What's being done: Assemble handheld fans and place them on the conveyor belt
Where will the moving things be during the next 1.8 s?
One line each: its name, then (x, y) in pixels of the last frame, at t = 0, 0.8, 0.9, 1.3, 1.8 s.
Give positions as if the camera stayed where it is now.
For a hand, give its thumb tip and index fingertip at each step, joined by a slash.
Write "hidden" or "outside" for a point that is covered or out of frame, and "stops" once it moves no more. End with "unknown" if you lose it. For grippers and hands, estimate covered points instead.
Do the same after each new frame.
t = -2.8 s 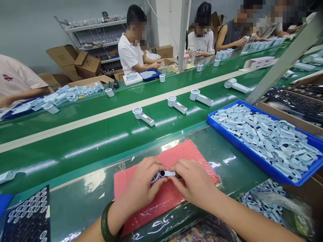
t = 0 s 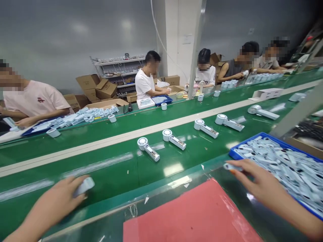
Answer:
light blue handheld fan: hidden (198, 236) (197, 239) (197, 232) outside
small light blue fan cover with black oval: (233, 167) (201, 222) (190, 224) (192, 225) (200, 241)
right hand: (232, 168)/(227, 163) (211, 217)/(206, 220) (200, 218)/(197, 221) (198, 222)/(197, 230) outside/(194, 236)

